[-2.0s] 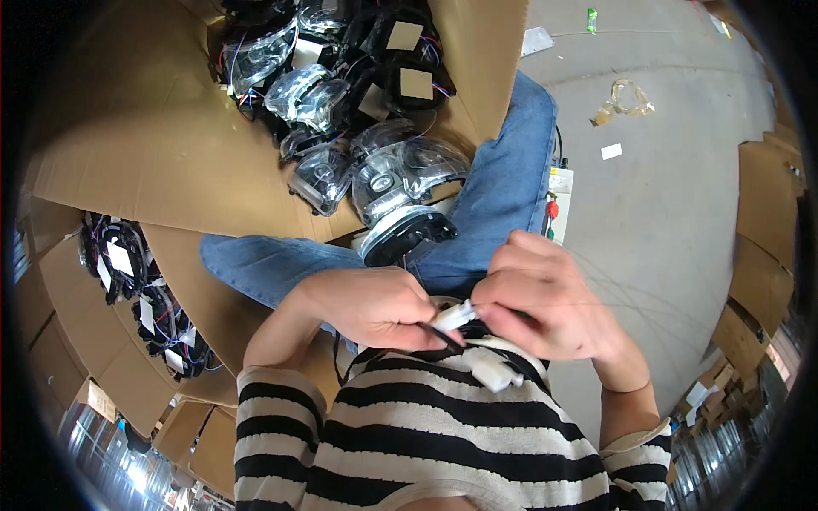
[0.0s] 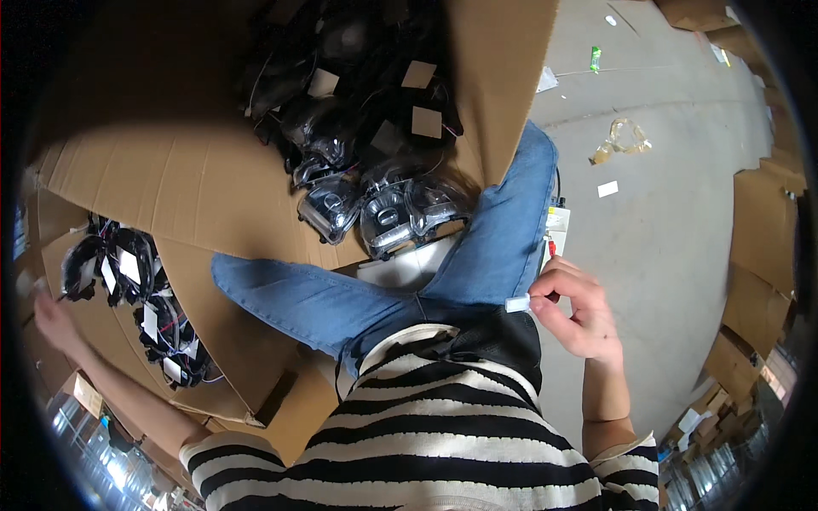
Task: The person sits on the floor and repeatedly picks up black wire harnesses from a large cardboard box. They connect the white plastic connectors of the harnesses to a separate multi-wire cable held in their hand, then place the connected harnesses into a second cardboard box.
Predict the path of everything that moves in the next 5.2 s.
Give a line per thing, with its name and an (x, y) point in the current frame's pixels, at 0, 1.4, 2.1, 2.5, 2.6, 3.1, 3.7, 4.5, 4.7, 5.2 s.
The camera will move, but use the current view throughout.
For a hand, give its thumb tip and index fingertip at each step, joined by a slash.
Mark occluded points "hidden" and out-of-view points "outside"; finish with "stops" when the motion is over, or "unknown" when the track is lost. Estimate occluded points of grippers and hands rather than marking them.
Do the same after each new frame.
white test connector with thin wires: (518, 304) (482, 301) (462, 318) (452, 318) (453, 318) (485, 294) (478, 320) (464, 301) (463, 315) (457, 309)
black lamp with wire harness: hidden (354, 180) (392, 245) (404, 259) (407, 266) (381, 230) (398, 233) (385, 247) (376, 244) (373, 239)
left hand: (56, 272)/(43, 273) (368, 205)/(366, 199) (415, 305)/(422, 306) (414, 325)/(413, 329) (414, 325)/(411, 332) (403, 286)/(414, 276) (402, 290)/(414, 281) (379, 292)/(381, 287) (374, 285)/(379, 281) (370, 296)/(375, 288)
right hand: (536, 303)/(537, 303) (502, 299)/(501, 297) (478, 320)/(478, 317) (472, 315)/(475, 313) (474, 315)/(477, 312) (503, 296)/(506, 296) (500, 317)/(499, 317) (483, 304)/(483, 306) (485, 320)/(485, 318) (476, 307)/(475, 308)

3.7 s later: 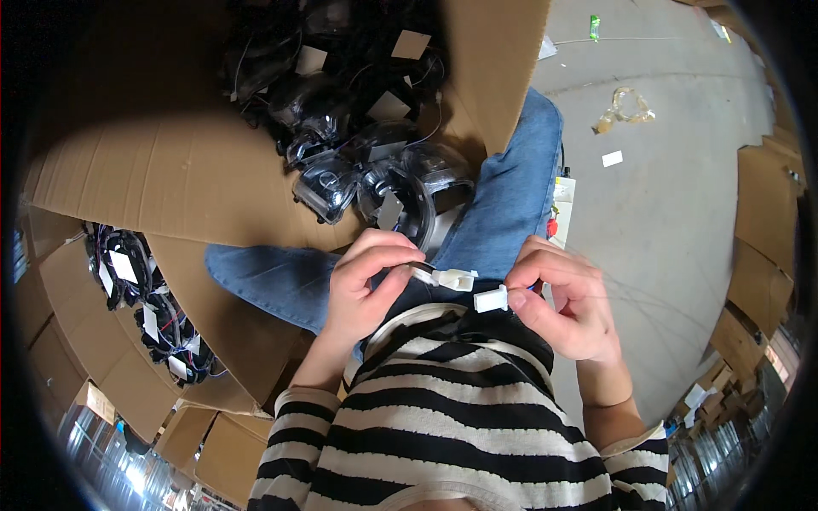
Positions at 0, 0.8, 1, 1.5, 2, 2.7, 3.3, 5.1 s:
white test connector with thin wires: (491, 300) (473, 279) (473, 295) (465, 287) (487, 284) (483, 242) (459, 230) (509, 209)
black lamp with wire harness: (395, 208) (381, 224) (372, 222) (369, 217) (352, 243) (80, 249) (85, 233) (85, 233)
left hand: (404, 270)/(417, 259) (379, 274)/(381, 268) (373, 267)/(377, 263) (369, 278)/(373, 270) (305, 323)/(294, 307) (100, 273)/(93, 266) (269, 285)/(261, 279) (276, 342)/(272, 339)
right hand: (515, 295)/(514, 295) (494, 281)/(494, 283) (498, 298)/(497, 297) (486, 285)/(486, 286) (508, 281)/(508, 283) (499, 242)/(498, 246) (467, 229)/(471, 233) (517, 213)/(514, 213)

